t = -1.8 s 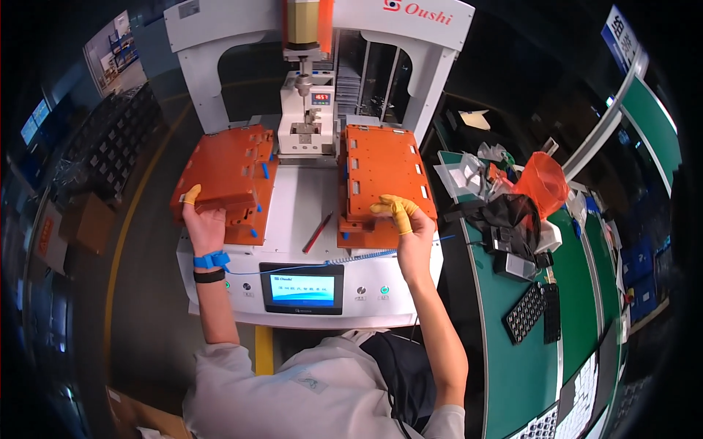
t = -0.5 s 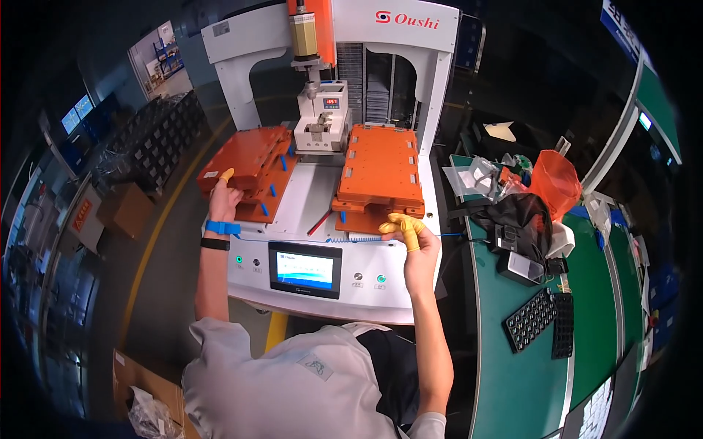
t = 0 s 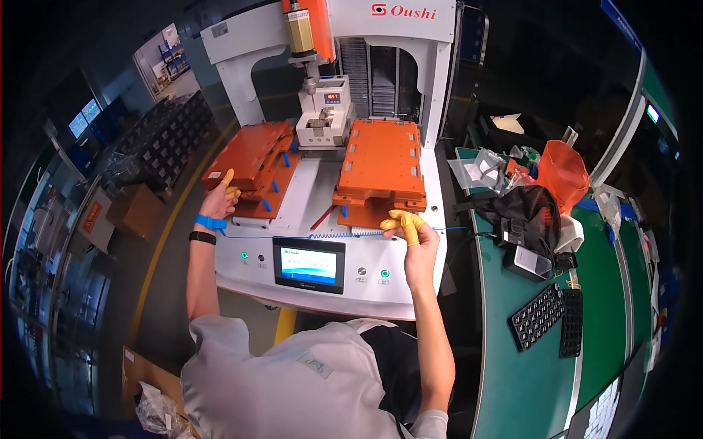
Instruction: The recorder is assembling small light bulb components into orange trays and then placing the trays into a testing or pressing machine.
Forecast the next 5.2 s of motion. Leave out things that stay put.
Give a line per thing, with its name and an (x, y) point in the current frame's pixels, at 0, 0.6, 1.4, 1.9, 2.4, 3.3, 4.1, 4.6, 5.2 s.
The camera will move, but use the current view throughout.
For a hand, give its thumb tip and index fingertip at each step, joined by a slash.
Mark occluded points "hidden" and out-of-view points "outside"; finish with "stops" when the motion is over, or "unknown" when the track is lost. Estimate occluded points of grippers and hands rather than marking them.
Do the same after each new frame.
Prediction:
orange hinged fixture tray: (381, 162) (381, 162) (385, 161) (387, 219) (392, 237) (475, 403) (532, 410) (535, 405) (535, 404)
left hand: (226, 176)/(236, 177) (256, 232)/(239, 231) (263, 250)/(242, 244) (336, 238)/(350, 229) (343, 222)/(377, 222) (476, 368)/(477, 392) (491, 395)/(502, 386) (492, 388)/(507, 377) (490, 390)/(507, 377)
right hand: (402, 217)/(391, 212) (362, 208)/(364, 184) (383, 187)/(374, 157) (376, 256)/(373, 219) (377, 289)/(376, 256) (419, 408)/(444, 398) (490, 416)/(524, 402) (493, 404)/(524, 403) (490, 407)/(519, 402)

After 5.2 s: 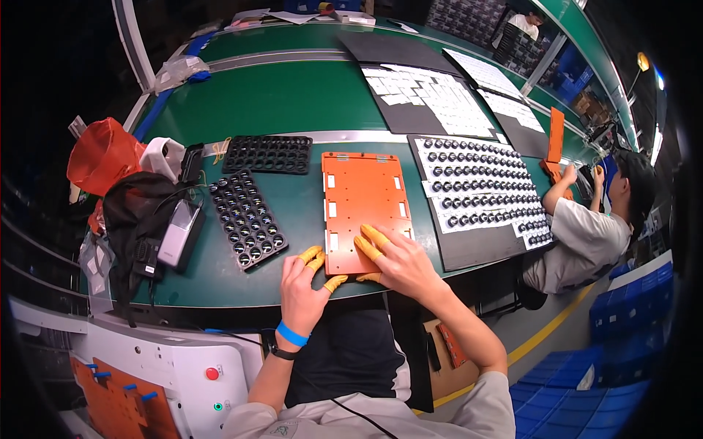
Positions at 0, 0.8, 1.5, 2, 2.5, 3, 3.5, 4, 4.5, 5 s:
orange hinged fixture tray: (366, 213) (364, 210) (363, 191) (368, 188) (367, 199) stops
white LED board with black lens: hidden hidden (394, 181) (394, 181) (392, 181) (392, 180) (397, 174) (464, 230) (468, 250) (475, 247)
white LED board with black lens: hidden hidden (399, 207) (399, 207) (399, 207) (399, 207) (395, 196) (445, 223) (447, 244) (443, 245)
right hand: (362, 272)/(359, 236) (375, 259)/(361, 233) (403, 89)/(434, 54) (396, 132)/(401, 128) (402, 177)/(406, 185) (399, 178)/(402, 185) (398, 166)/(398, 177) (453, 230)/(459, 228) (458, 259)/(460, 258) (473, 253)/(483, 245)

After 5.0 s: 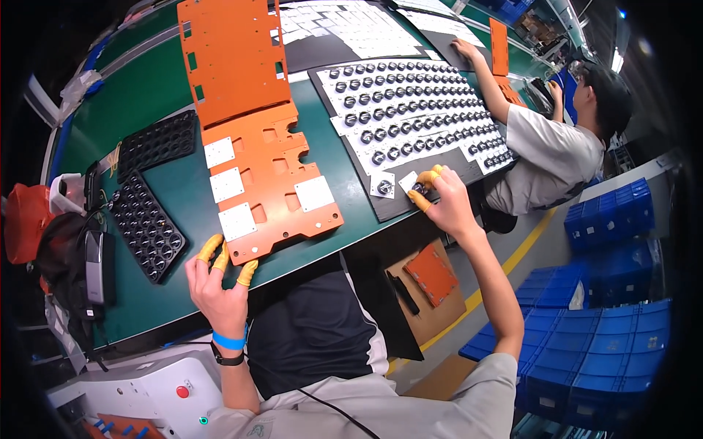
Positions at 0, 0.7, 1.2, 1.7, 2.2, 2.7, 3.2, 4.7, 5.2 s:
white LED board with black lens: (415, 184) (466, 159) (467, 153) (465, 153) (465, 153) hidden hidden hidden hidden
white LED board with black lens: (382, 185) (382, 185) (382, 185) (385, 186) (444, 170) (456, 160) (458, 156) (464, 166) hidden
white LED board with black lens: (314, 193) (314, 193) (314, 193) (314, 193) (314, 193) (314, 193) (314, 193) (438, 175) (442, 168)
right hand: (416, 191)/(427, 179) (465, 160)/(471, 151) (464, 155)/(471, 146) (385, 190)/(398, 179) (451, 176)/(454, 161) (458, 162)/(465, 154) (456, 157)/(465, 147) (446, 183)/(447, 173) (443, 170)/(452, 161)

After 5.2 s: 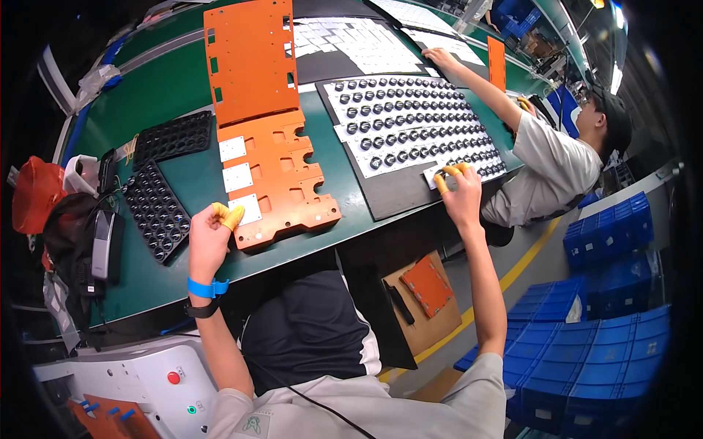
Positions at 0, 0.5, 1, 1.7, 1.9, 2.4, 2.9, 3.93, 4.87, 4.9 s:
white LED board with black lens: (245, 210) (245, 210) (245, 210) (246, 207) (246, 209) (244, 203) (309, 233) (432, 173) stops
left hand: (238, 210)/(232, 223) (235, 209)/(230, 222) (237, 206)/(228, 218) (236, 203)/(234, 211) (235, 205)/(233, 213) (230, 200)/(248, 199) (295, 227)/(309, 223) (292, 221)/(285, 219) (222, 162)/(214, 163) (222, 161)/(214, 161)
right hand: (437, 179)/(445, 170) (441, 171)/(449, 162) (401, 174)/(404, 160) (285, 232)/(284, 183) (284, 231)/(284, 184) (286, 221)/(287, 181) (308, 243)/(321, 218) (433, 175)/(440, 163) stops

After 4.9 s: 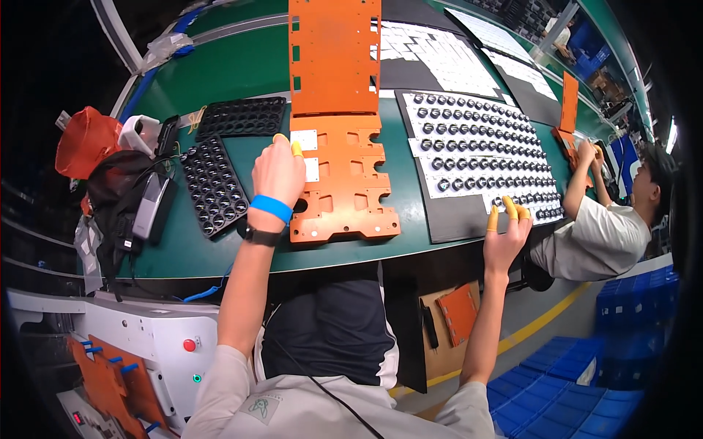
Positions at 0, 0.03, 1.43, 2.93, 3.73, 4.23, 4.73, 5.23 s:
white LED board with black lens: (309, 169) (309, 169) (487, 215) (485, 205) (485, 205) hidden hidden hidden
white LED board with black lens: (304, 140) (305, 140) (379, 319) (365, 289) (472, 208) (470, 203) hidden hidden
left hand: (291, 151)/(282, 150) (290, 150)/(282, 148) (409, 274)/(423, 269) (375, 244)/(401, 236) (358, 277)/(380, 281) (387, 266)/(405, 257) (375, 205)/(357, 163) (367, 198)/(354, 165)
right hand: (496, 209)/(506, 196) (496, 210)/(506, 197) (488, 220)/(499, 203) (371, 301)/(382, 276) (477, 212)/(483, 196) (463, 165)/(473, 142) (387, 59)/(408, 54) (368, 50)/(398, 48)

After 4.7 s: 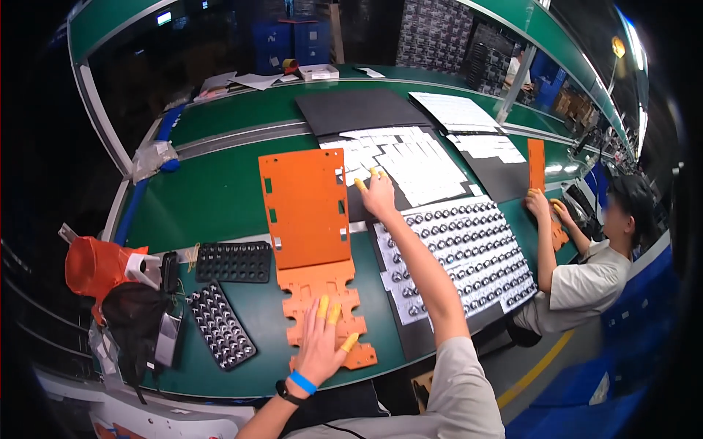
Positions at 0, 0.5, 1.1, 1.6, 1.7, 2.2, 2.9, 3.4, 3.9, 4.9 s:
small flat white board: hidden hidden (351, 172) (342, 181) (341, 184) (346, 184) (351, 183) hidden hidden hidden
left hand: (353, 335)/(335, 303) (346, 331)/(333, 305) (344, 329)/(331, 305) (340, 325)/(329, 303) stops
right hand: (355, 179)/(374, 167) (338, 164)/(365, 157) (338, 177)/(360, 166) (330, 197)/(343, 176) (327, 200)/(338, 181) (337, 193)/(339, 192) (331, 191)/(332, 194) (351, 189)/(350, 186) (338, 206)/(346, 198) (346, 200)/(351, 198)

